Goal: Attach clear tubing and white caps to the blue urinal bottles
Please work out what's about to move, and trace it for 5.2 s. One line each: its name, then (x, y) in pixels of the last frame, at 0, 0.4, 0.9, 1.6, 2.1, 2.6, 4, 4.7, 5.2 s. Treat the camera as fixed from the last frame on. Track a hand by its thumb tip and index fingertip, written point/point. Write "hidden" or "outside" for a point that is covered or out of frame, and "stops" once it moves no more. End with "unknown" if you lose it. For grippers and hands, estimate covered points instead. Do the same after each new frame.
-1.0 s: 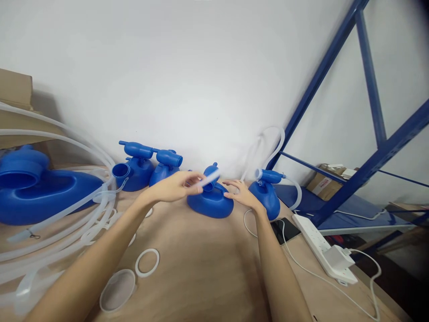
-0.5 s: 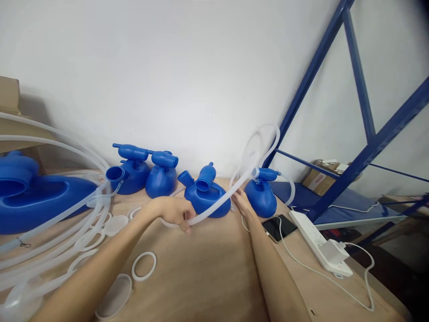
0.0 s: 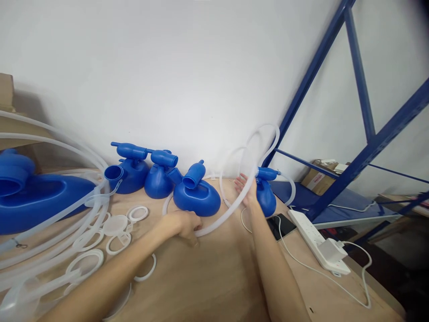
clear flexible tube: (231, 209) (259, 213) (233, 231) (203, 248) (219, 226) (204, 236) (214, 240) stops
blue urinal bottle: (197, 196) (197, 196) (197, 196) (198, 195) (203, 192) (206, 187) stops
blue urinal bottle with white-rimmed spout: (265, 195) (265, 195) (265, 195) (265, 195) (260, 195) (250, 196) (261, 219) (259, 220) (254, 220)
clear looped tube: (268, 125) (268, 125) (268, 125) (268, 125) (268, 125) (268, 130) (239, 142) stops
left hand: (196, 248)/(195, 237) (198, 243)/(202, 222) (184, 221)/(180, 210) (188, 204)/(175, 195) (195, 196)/(189, 206) (205, 228)/(204, 209) (241, 195)/(235, 191) (237, 200)/(241, 197) (191, 192)/(188, 192)
right hand: (253, 170)/(238, 172) (325, 175)/(300, 170) (278, 159)/(278, 153) (224, 189)/(226, 189) (261, 187)/(266, 185) (253, 183)/(259, 187) (249, 175)/(245, 177) stops

